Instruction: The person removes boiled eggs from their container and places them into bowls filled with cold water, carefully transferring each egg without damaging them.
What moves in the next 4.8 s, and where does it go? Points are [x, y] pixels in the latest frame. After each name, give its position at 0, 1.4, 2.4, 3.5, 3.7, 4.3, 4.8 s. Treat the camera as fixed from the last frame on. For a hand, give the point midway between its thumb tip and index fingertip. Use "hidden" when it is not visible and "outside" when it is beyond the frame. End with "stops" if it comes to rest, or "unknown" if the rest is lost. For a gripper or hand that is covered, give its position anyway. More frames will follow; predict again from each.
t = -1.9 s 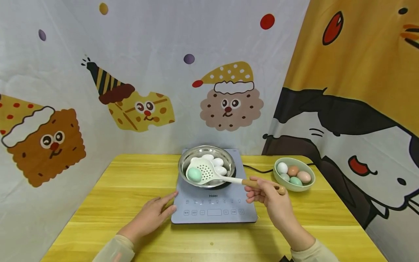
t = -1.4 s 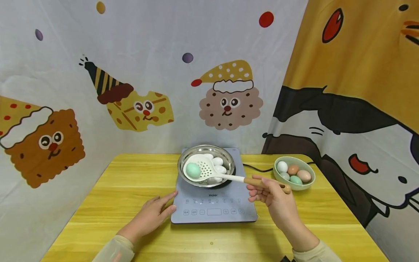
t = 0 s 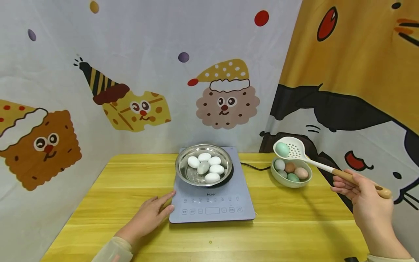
white slotted spoon with wooden handle: [323, 167] [337, 172] [280, 165] [222, 163] [216, 163] [209, 169] [207, 173]
mint green egg: [282, 149] [288, 167] stops
white egg: [193, 162] [193, 162] [193, 162] [193, 162] [192, 164] [190, 166] [190, 175]
right hand: [351, 168] [359, 179] [304, 170] [230, 175] [223, 175] [215, 185] [213, 187]

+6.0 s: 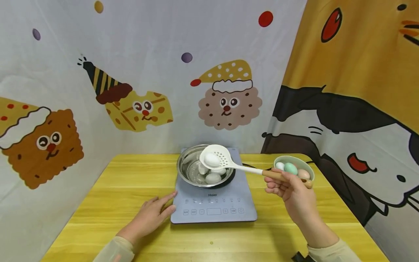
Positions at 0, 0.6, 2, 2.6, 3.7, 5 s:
white slotted spoon with wooden handle: [249, 170] [329, 175] [341, 177] [324, 170] [240, 174] [232, 179]
white egg: [212, 160] [283, 157] [302, 175] stops
right hand: [278, 170] [363, 179] [361, 184] [348, 181] [256, 189] [245, 196]

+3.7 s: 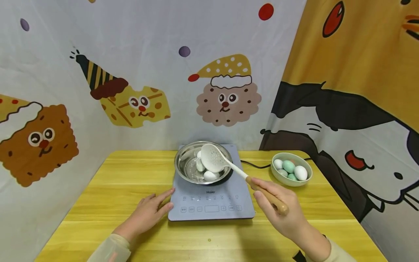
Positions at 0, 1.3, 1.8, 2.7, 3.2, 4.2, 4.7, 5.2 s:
white slotted spoon with wooden handle: [240, 172] [231, 177] [231, 176] [231, 177] [228, 178] [226, 178] [231, 176] [233, 177]
white egg: [211, 175] [203, 177] [202, 177] [195, 175] [193, 174] stops
right hand: [255, 187] [244, 194] [245, 188] [248, 183] [246, 188] [245, 191] [252, 178] [255, 175]

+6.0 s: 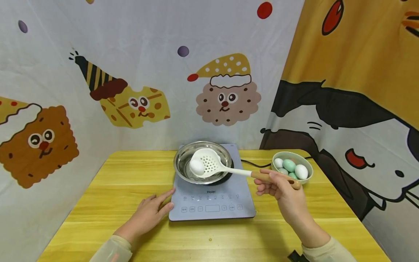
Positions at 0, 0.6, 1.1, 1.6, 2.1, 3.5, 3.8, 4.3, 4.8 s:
white slotted spoon with wooden handle: [242, 172] [275, 167] [326, 167] [347, 173] [346, 171] [216, 170] [216, 174] [226, 175] [227, 174]
white egg: [197, 167] [227, 155] [278, 147] [303, 155] [290, 156] stops
gray egg: hidden [200, 163] [200, 163] [200, 163] [200, 163] [188, 169] stops
right hand: [266, 171] [304, 167] [356, 169] [373, 177] [368, 175] [227, 183] [229, 187] [245, 174] [248, 171]

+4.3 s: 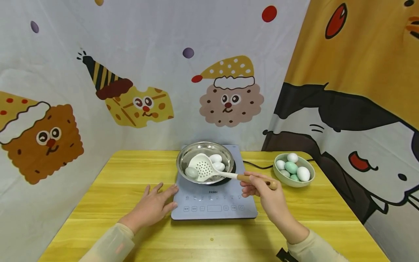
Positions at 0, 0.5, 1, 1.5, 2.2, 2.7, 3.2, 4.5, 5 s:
white slotted spoon with wooden handle: [229, 175] [230, 174] [232, 172] [267, 165] [329, 168] [352, 179] [346, 179] [244, 160] [243, 164]
gray egg: [192, 172] [192, 169] [193, 164] [224, 152] [285, 146] [309, 156] [303, 160] stops
right hand: [247, 175] [251, 171] [257, 169] [294, 164] [359, 170] [383, 183] [369, 184] [257, 172] [258, 177]

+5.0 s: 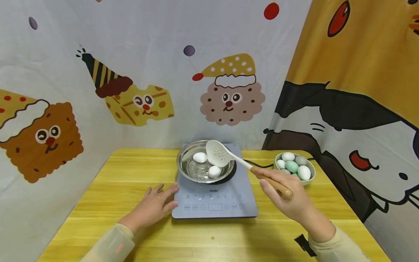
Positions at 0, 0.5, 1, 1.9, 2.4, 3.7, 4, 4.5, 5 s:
white slotted spoon with wooden handle: [245, 164] [234, 174] [229, 173] [289, 178] [310, 189] [295, 178] [248, 163] [224, 163] [223, 174]
white egg: [215, 172] [202, 176] [190, 165] [253, 154] [282, 162] [295, 172] stops
white egg: [200, 157] [200, 157] [200, 157] [200, 157] [200, 157] [200, 157] [200, 157] [195, 158] [191, 171]
right hand: [260, 177] [250, 187] [252, 170] [316, 180] [339, 194] [325, 185] [266, 176] [230, 178] [237, 186]

